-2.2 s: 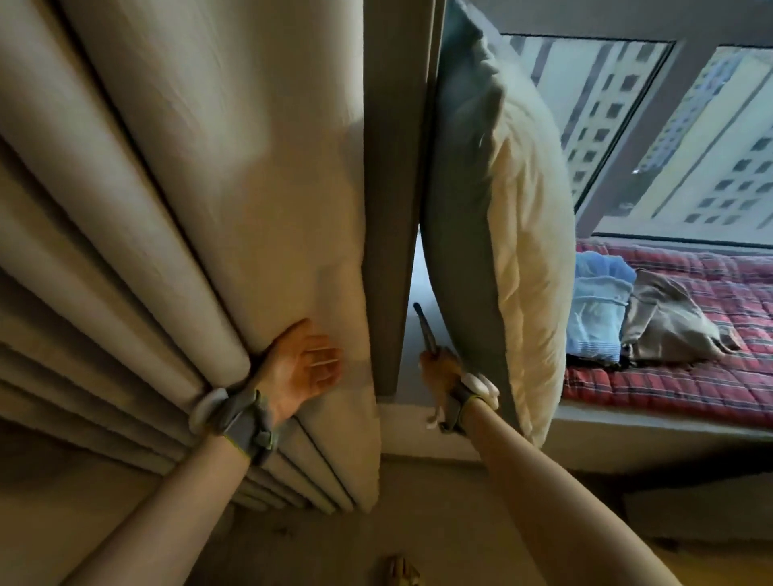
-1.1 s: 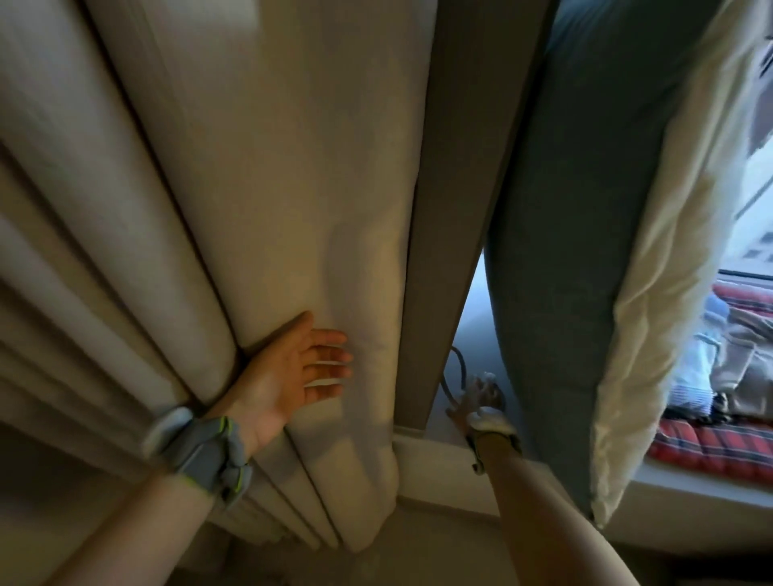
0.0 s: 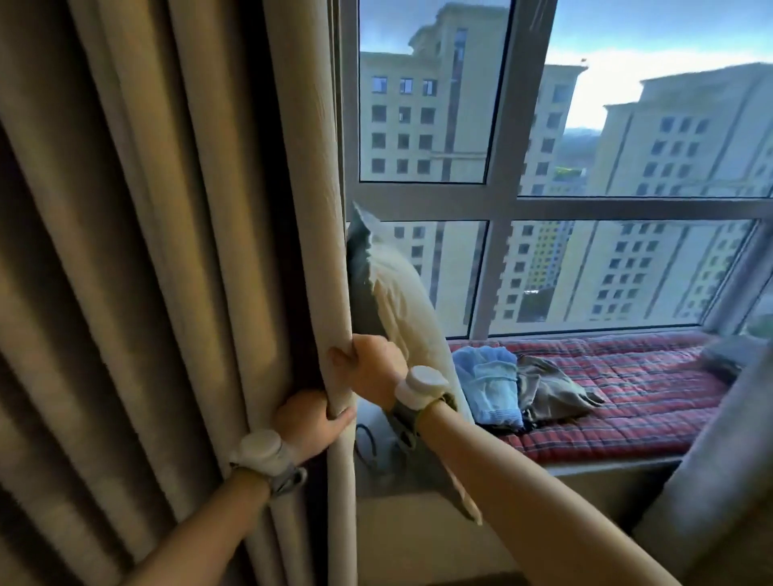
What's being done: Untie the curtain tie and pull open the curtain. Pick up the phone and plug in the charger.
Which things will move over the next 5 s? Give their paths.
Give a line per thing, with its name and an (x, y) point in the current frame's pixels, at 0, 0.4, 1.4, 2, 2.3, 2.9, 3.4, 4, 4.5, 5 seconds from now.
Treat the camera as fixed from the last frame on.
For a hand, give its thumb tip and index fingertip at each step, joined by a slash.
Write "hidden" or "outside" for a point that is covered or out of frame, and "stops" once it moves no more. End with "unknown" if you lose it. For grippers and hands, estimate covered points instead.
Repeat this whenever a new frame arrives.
beige curtain: (193, 278) (335, 243) outside outside outside outside outside outside outside hidden
left hand: (358, 406)/(336, 413) (485, 396)/(465, 401) outside outside outside outside outside outside unknown
right hand: (332, 346)/(343, 367) (476, 342)/(479, 371) outside outside outside outside outside outside unknown

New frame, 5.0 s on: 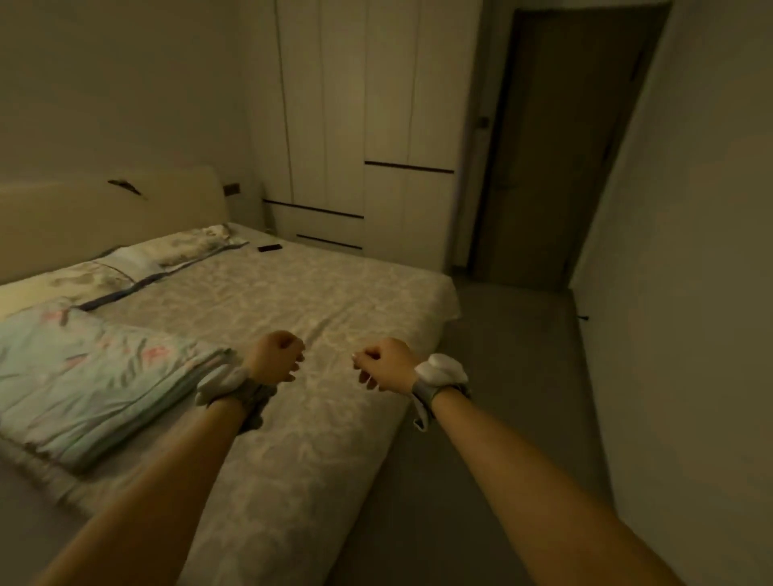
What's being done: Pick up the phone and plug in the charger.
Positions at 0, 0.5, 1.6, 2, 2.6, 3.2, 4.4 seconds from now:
left hand: (302, 340)/(305, 350) (407, 322)/(406, 328) (463, 228)/(465, 231) (472, 212)/(471, 214) (465, 194)/(467, 195) (437, 186)/(437, 188) (339, 180)/(339, 181)
right hand: (352, 352)/(354, 372) (447, 337)/(452, 351) (493, 228)/(492, 236) (497, 213)/(497, 219) (483, 193)/(484, 195) (451, 183)/(453, 186) (346, 175)/(350, 175)

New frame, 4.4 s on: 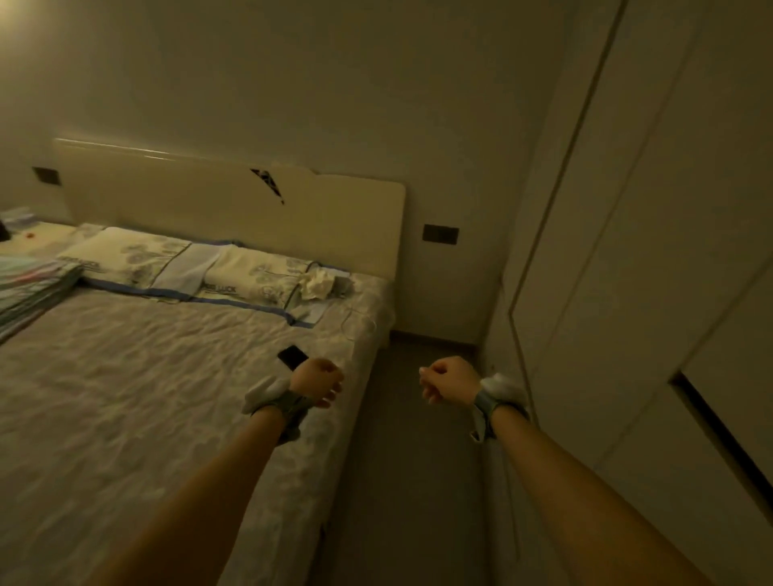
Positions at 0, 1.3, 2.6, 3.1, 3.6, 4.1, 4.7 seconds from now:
black smartphone: (292, 356) (292, 356) (296, 352) (298, 355) (317, 347) (306, 266) (302, 228)
white charging cable: hidden (365, 269) (350, 323) (344, 326) (340, 298) (341, 266) (344, 234)
left hand: (341, 374)/(343, 378) (316, 265)/(314, 272) (305, 343)/(303, 362) (314, 349)/(292, 364) (321, 337)/(319, 352) (302, 258)/(308, 264) (298, 221)/(304, 223)
right hand: (422, 373)/(425, 392) (365, 249)/(369, 250) (336, 295)/(340, 298) (336, 295)/(331, 297) (322, 279)/(325, 281) (315, 243)/(312, 248) (311, 215)/(306, 219)

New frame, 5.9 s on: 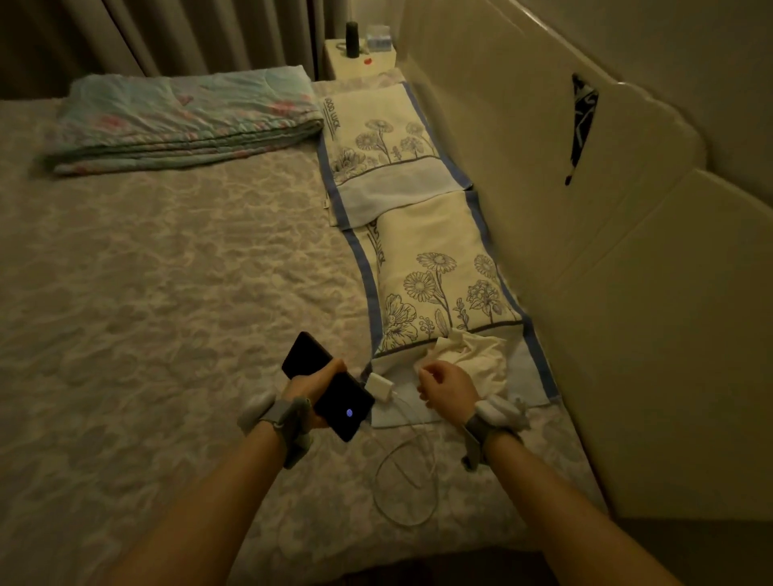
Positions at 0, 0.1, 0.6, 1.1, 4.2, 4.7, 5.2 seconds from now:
black smartphone: (327, 387) (326, 401) (323, 415) (336, 398) hidden hidden (495, 420)
white charger plug: (379, 387) (379, 387) (375, 383) (408, 372) outside outside outside
white charging cable: (406, 471) (406, 471) (391, 478) (402, 475) outside outside (623, 577)
left hand: (353, 364)/(338, 380) (350, 377)/(335, 393) (339, 401)/(329, 407) (354, 386)/(344, 392) unknown
right hand: (418, 371)/(416, 377) (414, 376)/(416, 381) (376, 383)/(383, 382) (396, 379)/(408, 376) outside outside (716, 520)/(722, 541)

